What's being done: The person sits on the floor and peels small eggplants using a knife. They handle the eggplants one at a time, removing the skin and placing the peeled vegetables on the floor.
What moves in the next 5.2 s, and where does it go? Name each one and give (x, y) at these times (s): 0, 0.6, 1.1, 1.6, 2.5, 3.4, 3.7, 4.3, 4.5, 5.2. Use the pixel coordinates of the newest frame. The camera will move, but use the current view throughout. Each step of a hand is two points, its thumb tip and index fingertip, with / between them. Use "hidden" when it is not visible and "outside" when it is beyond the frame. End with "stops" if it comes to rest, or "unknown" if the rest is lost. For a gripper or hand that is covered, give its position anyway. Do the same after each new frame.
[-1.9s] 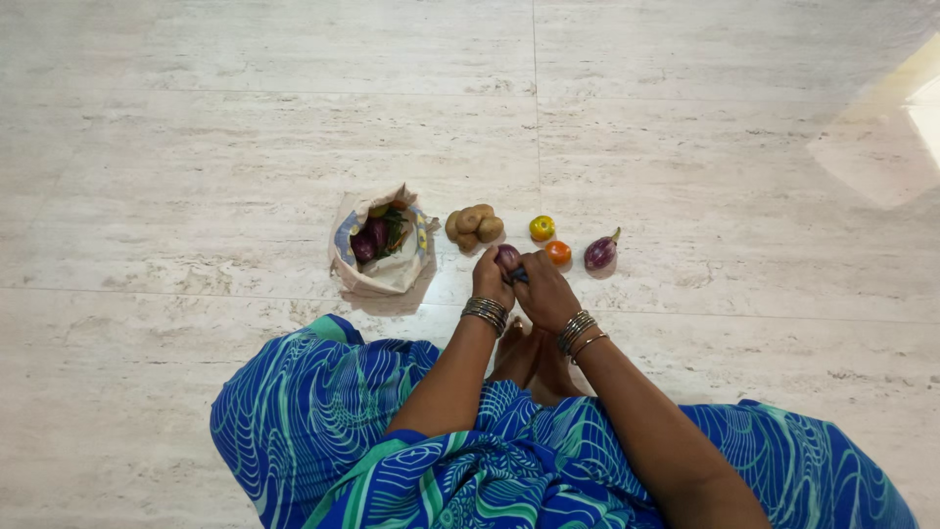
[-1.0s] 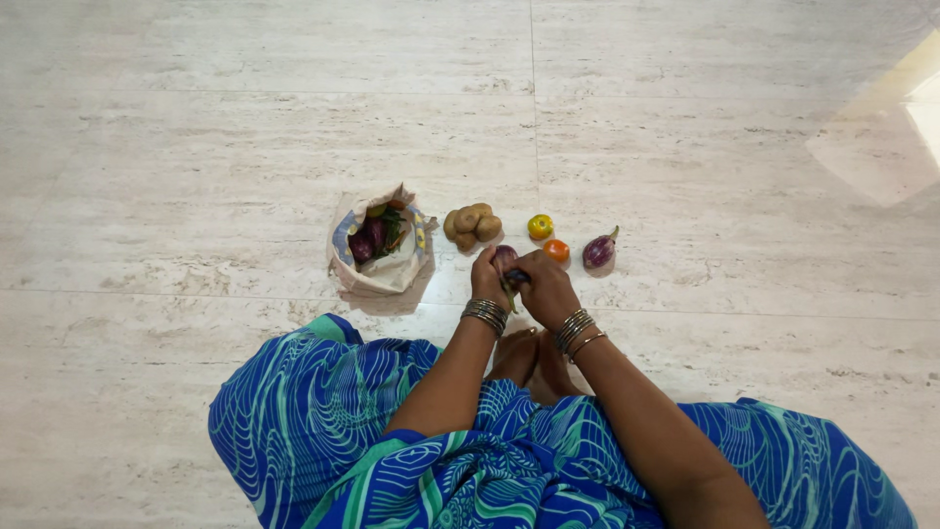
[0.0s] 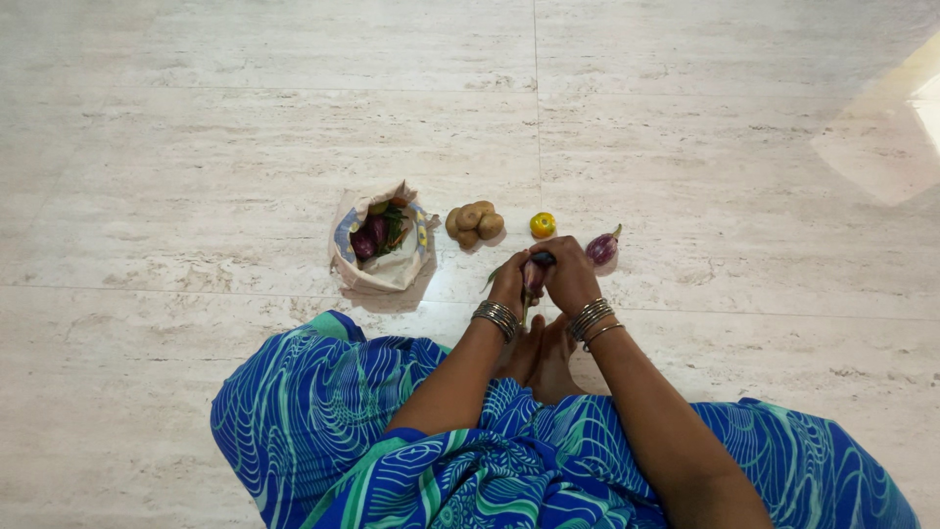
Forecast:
small purple eggplant with long stem: (532, 276) (515, 258) (530, 274) (515, 259) (516, 259) (530, 274) (510, 260) (538, 281) (527, 279) (529, 275)
small dark-handled knife: (542, 259) (521, 271) (545, 258) (522, 276) (523, 278) (546, 261) (520, 282) (554, 259) (540, 266) (547, 258)
left hand: (527, 249)/(539, 265) (504, 240)/(515, 249) (521, 250)/(538, 254) (504, 243)/(511, 250) (505, 247)/(512, 253) (521, 251)/(535, 262) (493, 248)/(510, 252) (534, 258)/(545, 271) (527, 250)/(528, 266) (525, 247)/(537, 251)
right hand: (552, 263)/(538, 249) (528, 277)/(515, 262) (547, 261)/(542, 248) (522, 278)/(516, 267) (524, 279)/(519, 266) (545, 263)/(539, 253) (520, 282)/(515, 271) (553, 263)/(547, 253) (539, 268)/(536, 256) (545, 263)/(540, 253)

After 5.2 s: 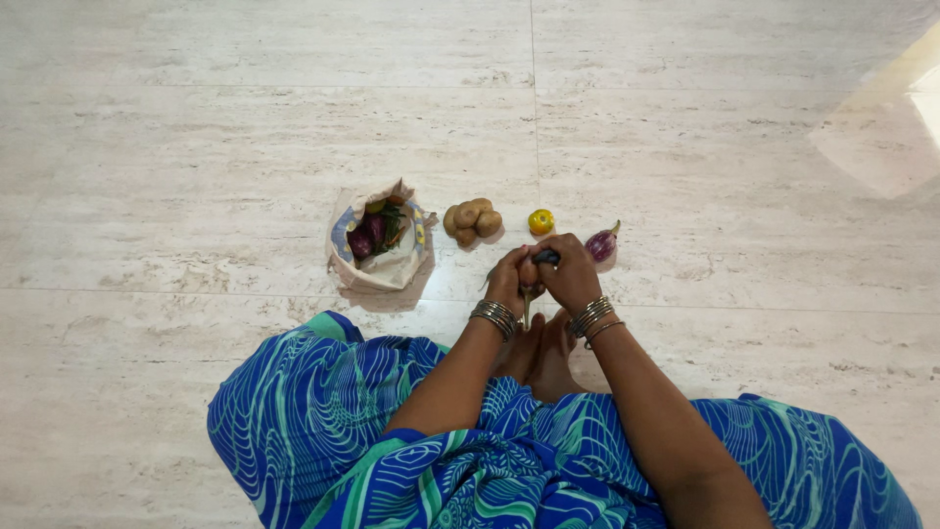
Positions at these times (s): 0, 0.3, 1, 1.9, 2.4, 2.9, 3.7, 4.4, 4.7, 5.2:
small purple eggplant with long stem: (527, 272) (532, 274) (520, 264) (510, 258) (534, 280) (515, 265) (516, 274) (501, 262) (508, 268) (524, 277)
small dark-handled knife: (545, 256) (546, 257) (535, 266) (520, 277) (548, 259) (523, 276) (519, 271) (511, 280) (516, 275) (539, 260)
left hand: (523, 244)/(535, 248) (527, 248)/(538, 257) (514, 244)/(522, 251) (496, 242)/(505, 248) (530, 254)/(541, 263) (502, 248)/(511, 254) (508, 251)/(514, 261) (490, 247)/(500, 255) (499, 249)/(502, 260) (517, 254)/(529, 266)
right hand: (543, 260)/(538, 251) (545, 260)/(538, 251) (533, 268)/(529, 259) (520, 278)/(517, 270) (549, 263)/(543, 250) (520, 282)/(518, 264) (525, 277)/(516, 264) (517, 284)/(509, 266) (518, 280)/(510, 265) (544, 263)/(533, 251)

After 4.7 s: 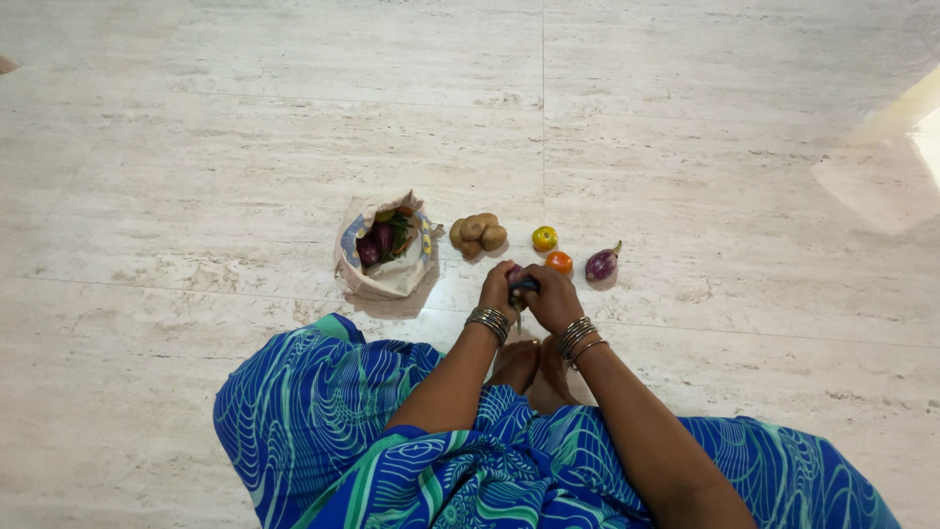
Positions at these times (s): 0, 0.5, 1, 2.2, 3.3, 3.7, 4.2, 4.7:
small dark-handled knife: (524, 285) (547, 272) (515, 297) (517, 294) (523, 291) (550, 274) (549, 273) (537, 285)
left hand: (507, 260)/(510, 271) (525, 265)/(537, 278) (494, 257)/(499, 264) (494, 259)/(507, 260) (497, 260)/(506, 266) (518, 264)/(534, 270) (523, 261)/(534, 271) (514, 257)/(526, 265)
right hand: (526, 291)/(519, 275) (552, 275)/(542, 263) (517, 301)/(507, 288) (520, 298)/(512, 287) (525, 294)/(518, 285) (549, 279)/(542, 269) (549, 278)/(540, 267) (538, 289)/(530, 277)

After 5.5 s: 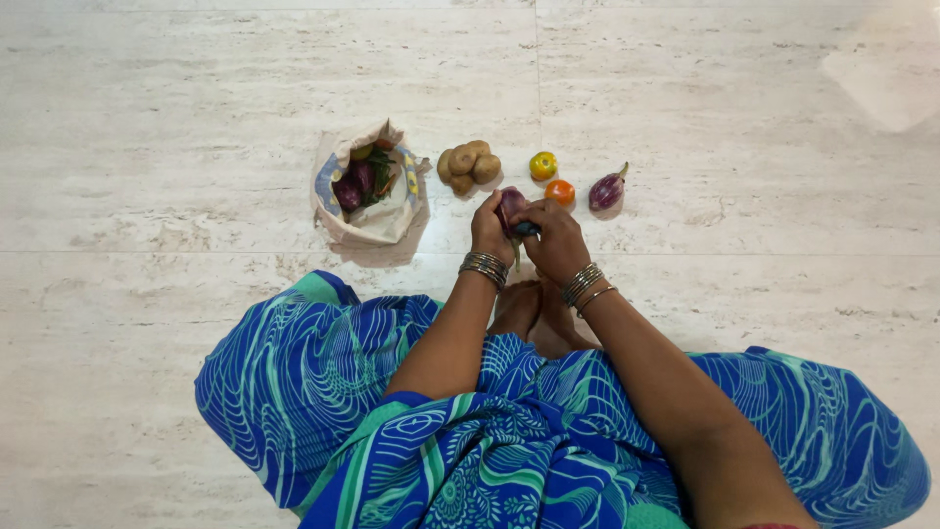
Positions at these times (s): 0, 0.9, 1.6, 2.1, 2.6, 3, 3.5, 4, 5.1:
small purple eggplant with long stem: (511, 209) (531, 228) (593, 223) (605, 222) stops
small dark-handled knife: (524, 228) (638, 178) (664, 184) (661, 186) (651, 181) (650, 183) (647, 187) (649, 188) (579, 197)
plump striped purple eggplant: (348, 193) (348, 193) (348, 193) (348, 193) (348, 193) (357, 190) (367, 188) (375, 187) (480, 198)
left hand: (495, 190)/(512, 192) (529, 211)/(529, 207) (592, 233)/(598, 229) (559, 202)/(567, 194) (391, 212)/(387, 192) (373, 208)/(356, 187) (395, 199)/(359, 179) (351, 183)/(364, 188) (427, 187)/(484, 185)
right hand: (526, 232)/(516, 219) (624, 185)/(628, 169) (652, 184)/(660, 171) (647, 187)/(654, 175) (639, 182)/(644, 168) (638, 187)/(641, 174) (635, 189)/(638, 176) (636, 189)/(640, 177) (570, 210)/(569, 192)

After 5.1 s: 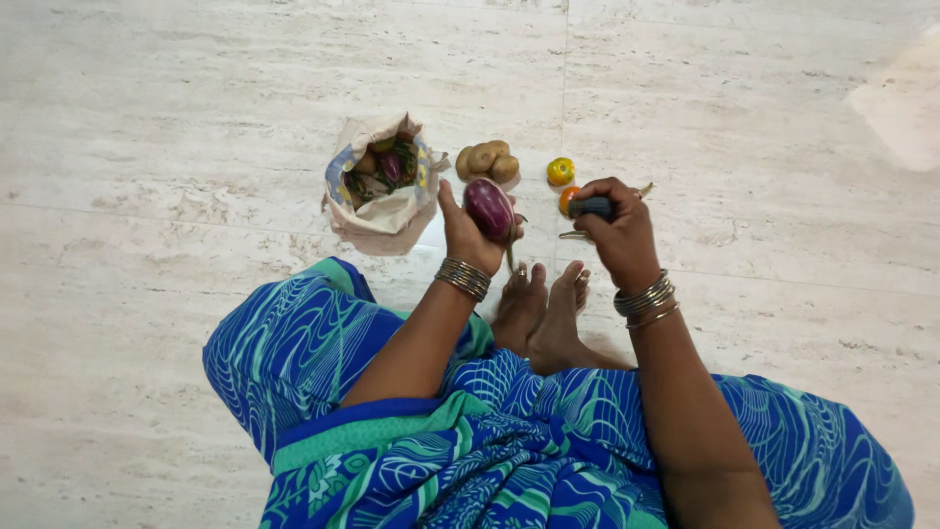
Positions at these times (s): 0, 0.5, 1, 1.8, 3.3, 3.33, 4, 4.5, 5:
small dark-handled knife: (590, 207) (561, 218) (543, 236) (576, 217) (550, 216) (544, 217) (569, 209) (553, 216) (538, 235)
plump striped purple eggplant: (489, 209) (531, 225) (522, 214) (546, 236) (531, 224) (528, 222) (546, 229) (545, 228) (524, 213)
left hand: (435, 185)/(494, 187) (508, 177)/(541, 193) (494, 167)/(529, 177) (533, 179)/(556, 202) (505, 177)/(534, 193) (501, 175)/(531, 189) (526, 181)/(548, 187) (517, 185)/(543, 189) (491, 176)/(509, 175)
right hand: (581, 220)/(581, 201) (553, 221)/(555, 203) (541, 240)/(536, 223) (565, 219)/(559, 207) (552, 221)/(541, 200) (550, 224)/(537, 203) (573, 212)/(559, 192) (563, 224)/(545, 198) (543, 237)/(523, 220)

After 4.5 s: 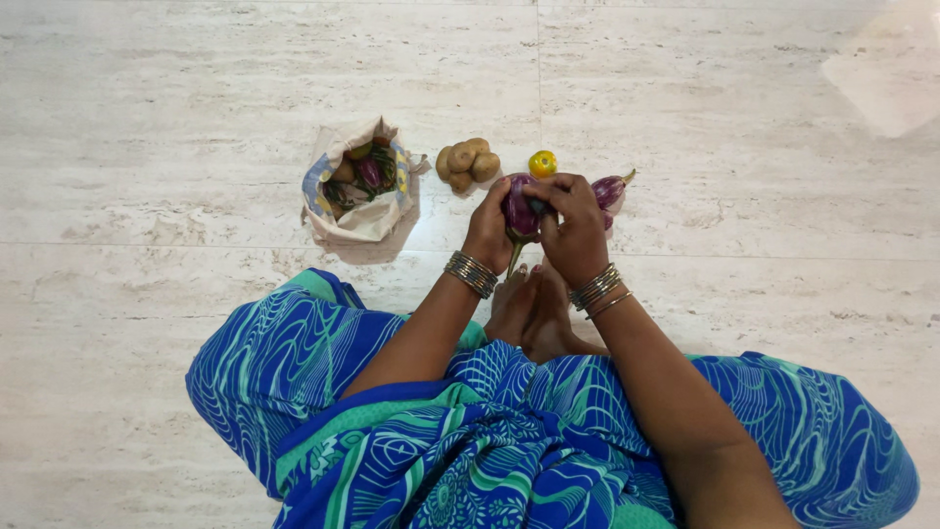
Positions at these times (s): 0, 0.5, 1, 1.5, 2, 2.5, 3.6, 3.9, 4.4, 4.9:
small dark-handled knife: (539, 206) (525, 226) (569, 193) (528, 222) (550, 206) (537, 208) (539, 207) (511, 230) (556, 197) (506, 236)
plump striped purple eggplant: (521, 206) (500, 191) (539, 218) (509, 197) (519, 205) (510, 201) (515, 209) (499, 200) (528, 216) (496, 204)
left hand: (502, 179)/(529, 181) (476, 171)/(495, 170) (522, 187)/(551, 189) (487, 175)/(510, 176) (504, 181)/(523, 185) (496, 175)/(514, 176) (499, 183)/(524, 182) (477, 177)/(500, 180) (517, 194)/(535, 192) (478, 180)/(502, 186)
right hand: (549, 213)/(529, 188) (530, 227)/(510, 211) (568, 199)/(562, 183) (534, 224)/(517, 207) (550, 209)/(539, 194) (540, 210)/(530, 197) (542, 213)/(532, 196) (516, 233)/(503, 218) (553, 203)/(550, 186) (512, 242)/(499, 225)

